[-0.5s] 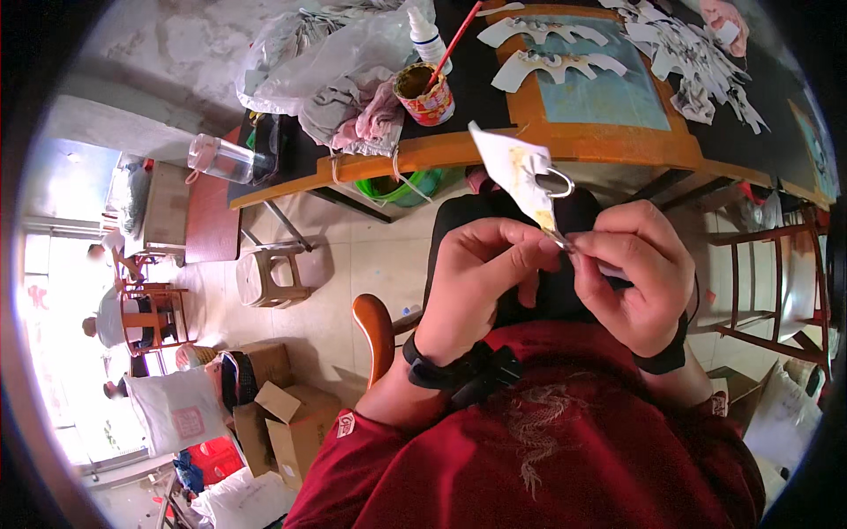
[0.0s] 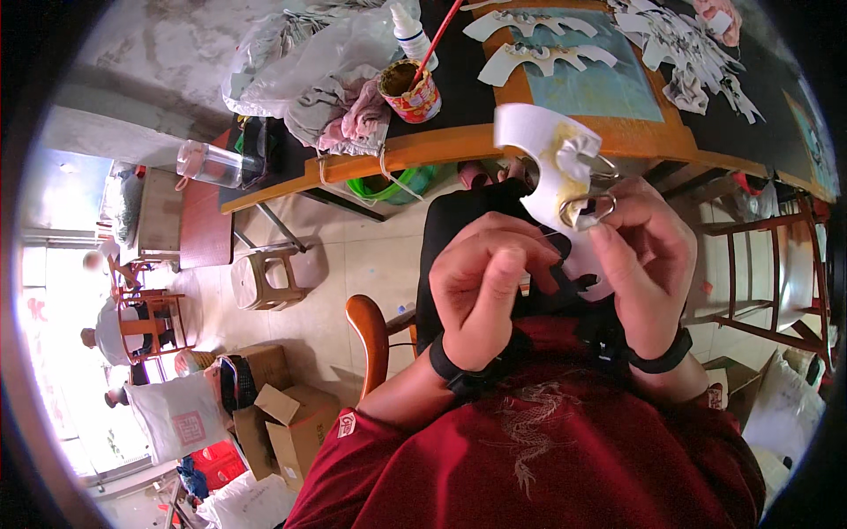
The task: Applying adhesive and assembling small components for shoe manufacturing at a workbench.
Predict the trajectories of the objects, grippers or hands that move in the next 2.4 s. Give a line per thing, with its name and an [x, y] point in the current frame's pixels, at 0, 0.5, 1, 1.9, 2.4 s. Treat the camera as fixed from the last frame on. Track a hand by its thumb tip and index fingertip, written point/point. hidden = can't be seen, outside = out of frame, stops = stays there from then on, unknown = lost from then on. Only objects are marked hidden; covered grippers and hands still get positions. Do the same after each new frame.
left hand: [524, 257]/[545, 259] [545, 253]/[525, 240] [551, 251]/[540, 248] [547, 240]/[536, 233] [556, 240]/[545, 236]
right hand: [597, 232]/[600, 230] [577, 248]/[583, 236] [582, 245]/[586, 242] [575, 250]/[581, 236] [590, 235]/[594, 236]

